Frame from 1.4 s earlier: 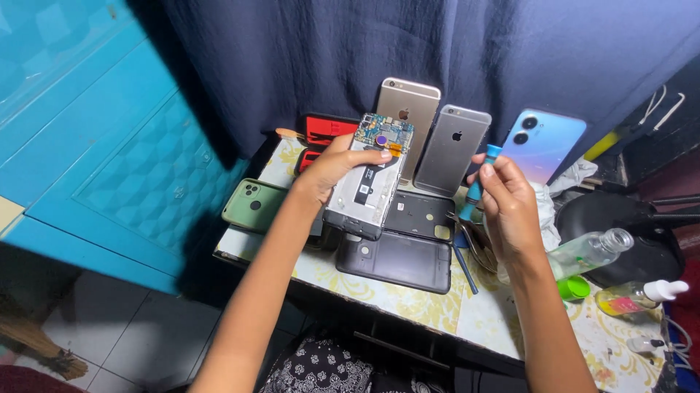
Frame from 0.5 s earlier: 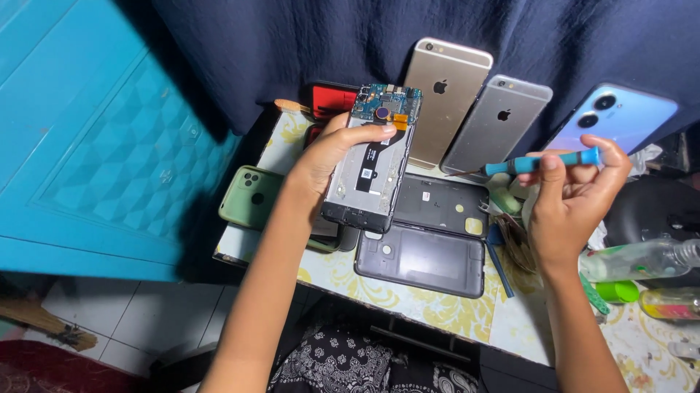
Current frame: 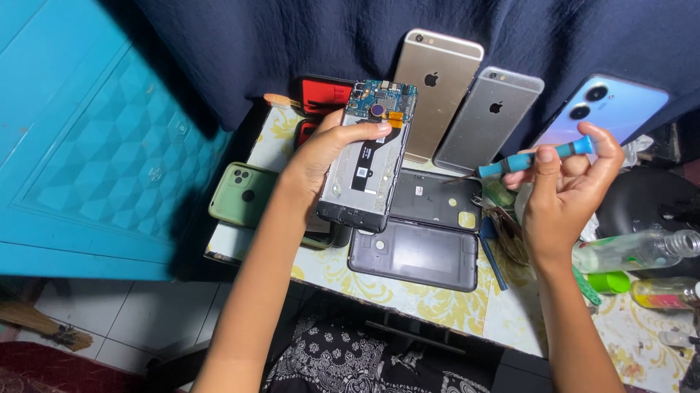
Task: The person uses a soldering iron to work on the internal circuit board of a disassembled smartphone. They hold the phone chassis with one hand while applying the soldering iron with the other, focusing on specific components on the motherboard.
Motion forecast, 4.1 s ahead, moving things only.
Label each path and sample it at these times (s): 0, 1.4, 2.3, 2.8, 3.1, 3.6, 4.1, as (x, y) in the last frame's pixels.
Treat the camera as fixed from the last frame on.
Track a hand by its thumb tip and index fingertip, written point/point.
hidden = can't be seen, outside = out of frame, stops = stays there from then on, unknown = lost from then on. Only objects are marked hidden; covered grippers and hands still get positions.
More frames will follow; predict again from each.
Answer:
opened smartphone chassis with exposed circuit board: (369, 156) (391, 183) (393, 186) (397, 190) (398, 193) stops
blue precision screwdriver: (527, 160) (541, 169) (506, 178) (551, 163) (528, 164) stops
left hand: (389, 130)/(391, 118) (416, 163)/(419, 145) (421, 167)/(419, 152) (423, 173)/(425, 157) (424, 176)/(424, 160) (427, 176)/(428, 162) (428, 178)/(429, 163)
right hand: (551, 145)/(577, 133) (559, 149)/(587, 136) (490, 177)/(515, 164) (574, 149)/(607, 131) (537, 152)/(568, 136) stops

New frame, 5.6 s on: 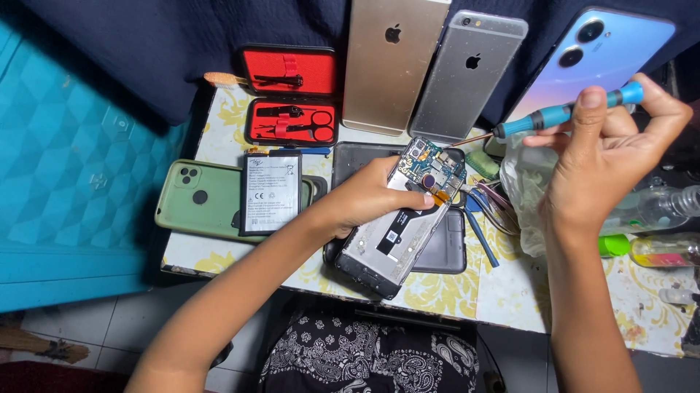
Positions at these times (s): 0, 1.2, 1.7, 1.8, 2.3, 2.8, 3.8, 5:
left hand: (431, 204)/(431, 187) (431, 176)/(437, 183) stops
right hand: (596, 88)/(632, 92) (595, 85)/(625, 94) (588, 86)/(620, 92) (586, 85)/(618, 93) (579, 87)/(613, 93) (580, 87)/(614, 96) (582, 90)/(613, 92) (588, 90)/(615, 85)

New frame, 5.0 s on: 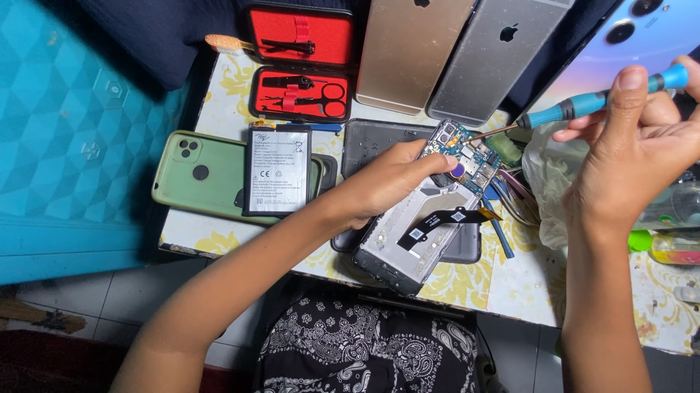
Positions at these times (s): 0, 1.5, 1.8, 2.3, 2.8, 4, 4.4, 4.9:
blue precision screwdriver: (582, 105) (586, 108) (588, 125) (581, 131) (579, 132) (570, 132) (565, 114) (566, 122)
left hand: (450, 160)/(460, 169) (451, 161)/(457, 170) (451, 161)/(460, 173) (448, 161)/(455, 172) (448, 161)/(455, 174) (446, 164)/(452, 178) (447, 166)/(449, 177) (450, 165)/(424, 143)
right hand: (638, 70)/(668, 67) (648, 76)/(618, 120) (645, 111)/(628, 119) (631, 115)/(613, 131) (630, 117)/(609, 134) (610, 120)/(599, 130) (598, 107)/(660, 75) (592, 109)/(672, 103)

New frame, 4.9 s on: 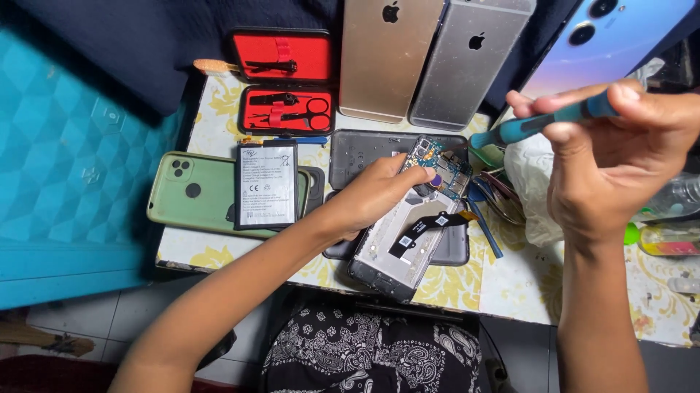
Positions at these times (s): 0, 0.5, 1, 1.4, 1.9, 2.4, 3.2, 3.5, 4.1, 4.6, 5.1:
blue precision screwdriver: (530, 126) (527, 129) (535, 127) (534, 123) (536, 130) (535, 125) (541, 118) (538, 125) (534, 129) (537, 131) (544, 132)
left hand: (430, 171)/(408, 151) (429, 166)/(424, 160) (431, 174)/(434, 185) (430, 169)/(431, 182) (435, 177)/(439, 184) (432, 167)/(438, 175) stops
right hand: (555, 111)/(622, 103) (538, 128)/(616, 115) (507, 136)/(628, 103) (516, 129)/(623, 106) (510, 130)/(634, 107) (542, 135)/(628, 115) (544, 126)/(622, 106) (555, 129)/(631, 106) (520, 128)/(622, 115) (533, 132)/(632, 122) (552, 138)/(640, 125)

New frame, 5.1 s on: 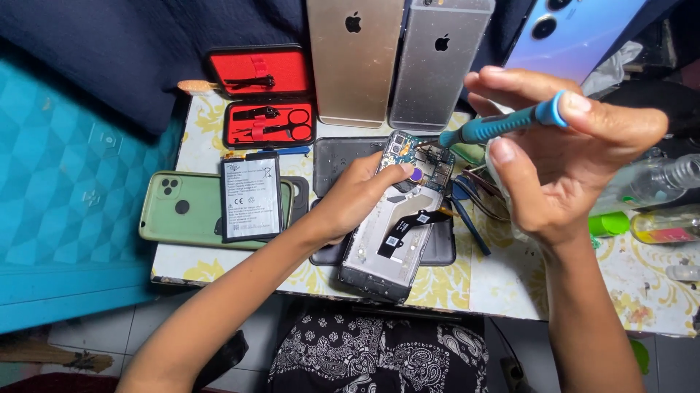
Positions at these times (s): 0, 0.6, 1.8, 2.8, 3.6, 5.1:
opened smartphone chassis with exposed circuit board: (397, 216) (398, 222) (414, 202) (424, 202) (426, 203) (348, 170)
blue precision screwdriver: (492, 127) (498, 128) (547, 108) (525, 126) (611, 89) (533, 91)
left hand: (407, 167)/(416, 175) (413, 173)/(401, 189) (402, 164)/(423, 158) (415, 173)/(433, 161) (414, 172)/(428, 167) (338, 112)/(331, 131)
right hand: (505, 132)/(574, 115) (484, 132)/(584, 121) (587, 80)/(590, 87) (525, 118)/(548, 118) (668, 99)/(667, 78) (529, 71)/(619, 60)

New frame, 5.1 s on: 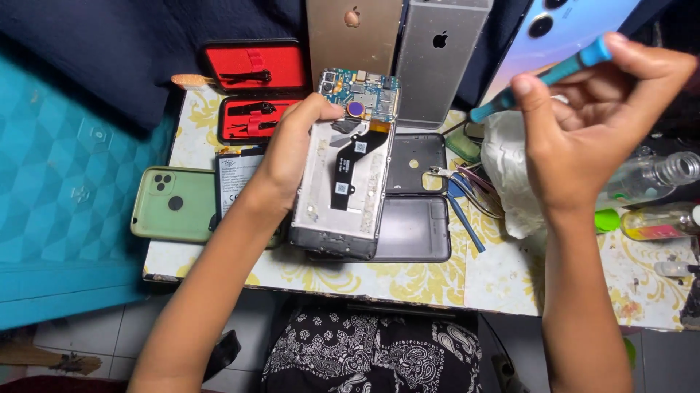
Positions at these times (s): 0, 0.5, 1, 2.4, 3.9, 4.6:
opened smartphone chassis with exposed circuit board: (346, 166) (338, 146) (343, 153) (337, 152) (344, 163) (341, 162)
blue precision screwdriver: (530, 87) (533, 89) (495, 114) (450, 130) (479, 101) (455, 129)
left hand: (336, 108)/(329, 127) (342, 84)/(368, 103) (331, 96)/(336, 114) (324, 92)/(332, 112) (338, 104)/(348, 119) (335, 104)/(349, 115)
right hand: (527, 68)/(616, 57) (537, 63)/(611, 56) (493, 99)/(559, 73) (442, 139)/(487, 121) (477, 83)/(533, 65) (442, 138)/(479, 127)

